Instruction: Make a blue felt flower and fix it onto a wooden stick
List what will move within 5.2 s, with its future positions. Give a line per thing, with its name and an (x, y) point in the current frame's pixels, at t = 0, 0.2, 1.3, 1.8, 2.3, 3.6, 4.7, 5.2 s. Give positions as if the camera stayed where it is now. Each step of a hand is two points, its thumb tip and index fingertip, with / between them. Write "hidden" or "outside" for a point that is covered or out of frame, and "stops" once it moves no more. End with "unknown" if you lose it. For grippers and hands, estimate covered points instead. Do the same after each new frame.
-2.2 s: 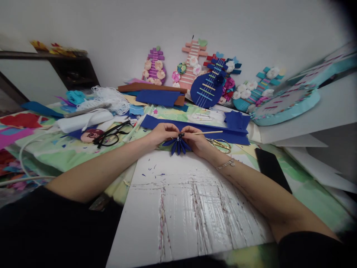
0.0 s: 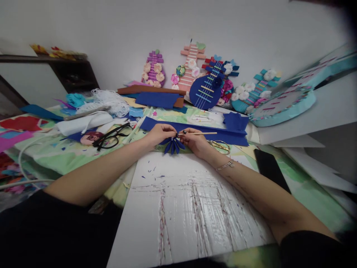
wooden stick: (197, 134) (197, 130) (190, 129) (203, 120) (188, 118) (187, 112) (186, 114) (185, 115)
left hand: (177, 135)/(177, 134) (176, 134)/(176, 132) (176, 132)/(176, 130) (178, 133)/(177, 130) (182, 143)/(184, 138) (181, 131)/(178, 133) (181, 141)/(178, 134) (181, 137)/(179, 132)
right hand: (183, 133)/(183, 133) (189, 126)/(186, 130) (199, 129)/(192, 133) (205, 125)/(205, 127) (182, 135)/(186, 135) (182, 133)/(187, 132) (183, 134)/(185, 132) (183, 138)/(185, 132)

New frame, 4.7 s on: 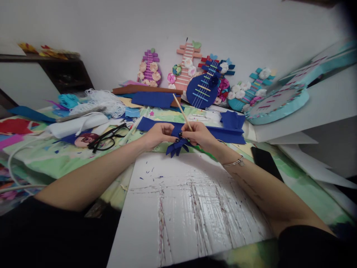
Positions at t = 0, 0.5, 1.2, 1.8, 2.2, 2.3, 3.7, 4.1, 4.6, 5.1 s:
wooden stick: (184, 114) (183, 115) (183, 115) (180, 126) (180, 127) (180, 128) (182, 126) (184, 126) (200, 131) (200, 130)
left hand: (178, 141)/(176, 135) (178, 138)/(176, 133) (179, 141)/(178, 133) (177, 132)/(176, 129) (176, 131)/(174, 129) (176, 132)/(176, 129) (175, 126)/(177, 127) (175, 128)/(177, 126) (178, 135)/(181, 131) (176, 131)/(180, 131)
right hand: (180, 135)/(183, 132) (181, 138)/(182, 132) (180, 137)/(183, 133) (192, 127)/(190, 132) (192, 128)/(190, 132) (192, 128)/(189, 131) (194, 124)/(190, 127) (192, 125)/(192, 129) (181, 130)/(190, 139) (179, 131)/(188, 137)

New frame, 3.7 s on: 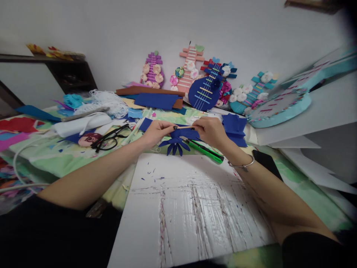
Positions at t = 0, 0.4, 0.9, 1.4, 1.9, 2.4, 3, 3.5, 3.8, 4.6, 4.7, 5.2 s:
wooden stick: (184, 127) (186, 128) (202, 133) (202, 132) (196, 133) (195, 133) (201, 126) (187, 111) (189, 115) (191, 119) stops
left hand: (177, 128)/(179, 128) (177, 130)/(179, 127) (179, 136)/(183, 133) (178, 132)/(182, 132) (180, 135)/(182, 133) (179, 137)/(181, 132) (176, 139)/(179, 136) (173, 129)/(175, 126) (176, 132)/(178, 129) (177, 134)/(178, 133) stops
right hand: (196, 126)/(192, 129) (194, 126)/(194, 130) (183, 132)/(192, 141) (181, 133)/(190, 139) (184, 134)/(186, 136) (188, 132)/(183, 136) (186, 132)/(182, 137) (178, 145)/(177, 130) (179, 142)/(176, 137) (178, 143)/(177, 143) (177, 143)/(177, 144) (178, 143)/(178, 146)

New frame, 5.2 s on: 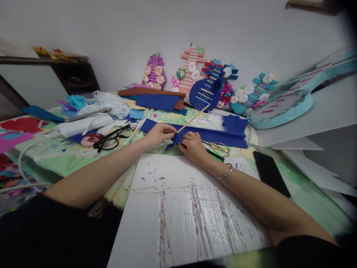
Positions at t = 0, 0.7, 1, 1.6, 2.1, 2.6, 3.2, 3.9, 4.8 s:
blue felt flower: (176, 141) (177, 144) (177, 143) (177, 142) (182, 144) (182, 146) (182, 147) stops
left hand: (176, 136)/(178, 135) (177, 139)/(178, 136) (177, 139)/(176, 135) (178, 138)/(179, 133) (178, 138)/(179, 132) (179, 141)/(180, 133) (177, 143)/(179, 134) stops
right hand: (178, 145)/(178, 148) (179, 145)/(178, 145) (179, 144)/(179, 146) (179, 144)/(177, 146) (187, 127)/(188, 127) (186, 126)/(188, 128) (185, 128)/(187, 131) (184, 129)/(187, 130) (178, 137)/(182, 135)

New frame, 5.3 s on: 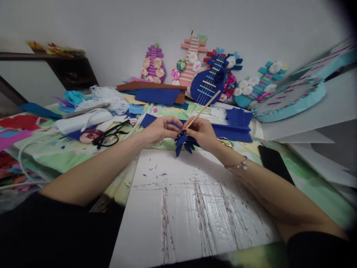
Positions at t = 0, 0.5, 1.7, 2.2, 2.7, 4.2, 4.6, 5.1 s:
blue felt flower: (185, 142) (183, 139) (179, 136) (179, 138) stops
wooden stick: (201, 111) (200, 110) (187, 110) (188, 111) (190, 109) (189, 115) stops
left hand: (180, 136)/(182, 126) (180, 134)/(179, 125) (177, 130)/(173, 123) (176, 131)/(173, 124) (178, 133)/(174, 125) stops
right hand: (181, 129)/(185, 128) (181, 128)/(184, 127) (183, 133)/(182, 129) (183, 137)/(182, 130) stops

